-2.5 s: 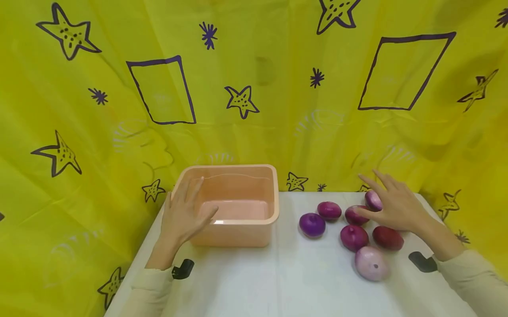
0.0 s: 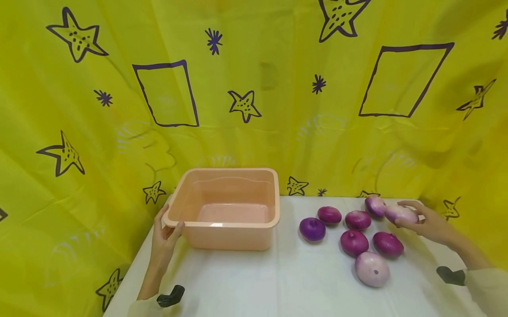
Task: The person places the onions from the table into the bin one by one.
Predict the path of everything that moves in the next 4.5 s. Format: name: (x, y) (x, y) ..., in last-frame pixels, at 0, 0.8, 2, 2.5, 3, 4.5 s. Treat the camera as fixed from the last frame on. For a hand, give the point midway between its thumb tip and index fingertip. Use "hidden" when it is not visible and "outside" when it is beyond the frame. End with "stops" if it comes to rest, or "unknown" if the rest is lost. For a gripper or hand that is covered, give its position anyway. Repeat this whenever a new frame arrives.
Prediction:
pale purple and white onion: (401, 215) (386, 181) (295, 162) (249, 169) (232, 177) hidden
right hand: (403, 215) (390, 183) (297, 164) (250, 171) (233, 179) (296, 165)

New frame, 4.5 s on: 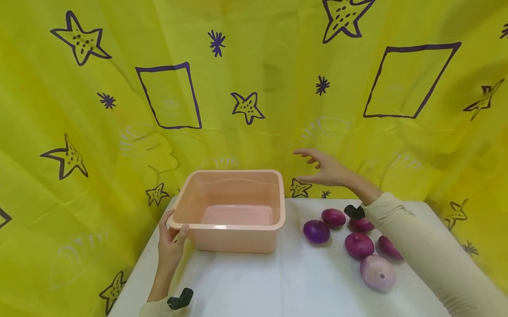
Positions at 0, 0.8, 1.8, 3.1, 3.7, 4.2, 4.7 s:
light purple onion: (381, 210) (381, 210) (380, 207) (383, 201) (391, 173) (383, 174) (351, 169)
right hand: (300, 167) (370, 180) (386, 205) (384, 200) (393, 174) (384, 174) (353, 169)

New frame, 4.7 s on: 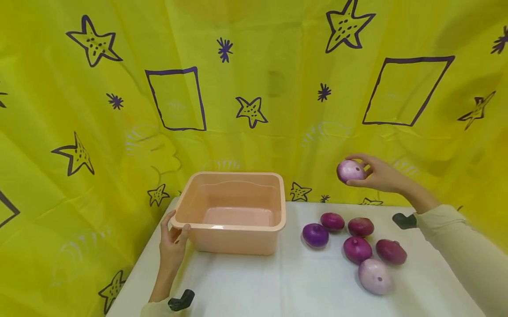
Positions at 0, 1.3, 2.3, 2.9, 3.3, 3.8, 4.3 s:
light purple onion: (351, 172) (237, 177) (221, 213) stops
right hand: (352, 173) (236, 179) (232, 185) (245, 178) (285, 179) (342, 199) (368, 216)

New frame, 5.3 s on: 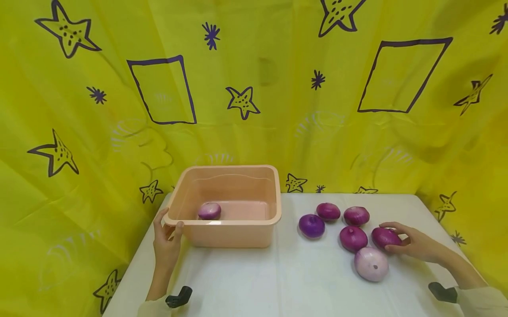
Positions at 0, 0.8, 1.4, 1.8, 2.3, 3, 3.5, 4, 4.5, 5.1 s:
dark magenta onion: (386, 239) (387, 237) (392, 202) (388, 180) (381, 174) (332, 166) (282, 166) (252, 178) (238, 187) (238, 212)
right hand: (389, 239) (388, 236) (393, 203) (390, 181) (382, 174) (332, 167) (282, 166) (251, 176) (236, 185) (229, 183)

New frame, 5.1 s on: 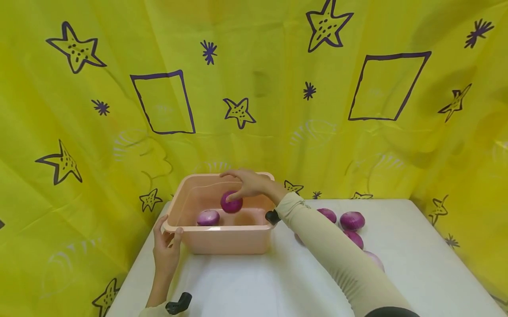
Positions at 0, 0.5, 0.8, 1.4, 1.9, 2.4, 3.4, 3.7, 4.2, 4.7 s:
right hand: (227, 189) (228, 185) (237, 180) (290, 164) (325, 165) (340, 182) (356, 221) stops

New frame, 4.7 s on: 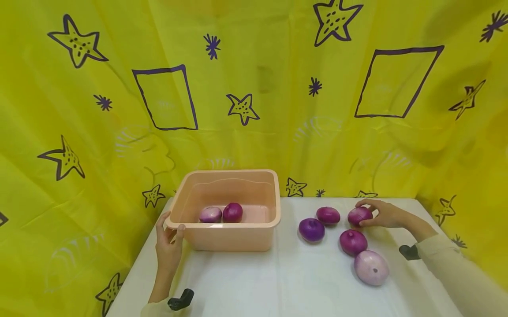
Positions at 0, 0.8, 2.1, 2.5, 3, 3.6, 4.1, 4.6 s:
magenta onion with pale patch: (360, 217) (360, 173) (322, 164) (291, 163) (261, 166) (238, 174) (260, 213) (260, 213)
right hand: (363, 218) (364, 176) (326, 165) (294, 165) (264, 167) (240, 177) (237, 178) (241, 176)

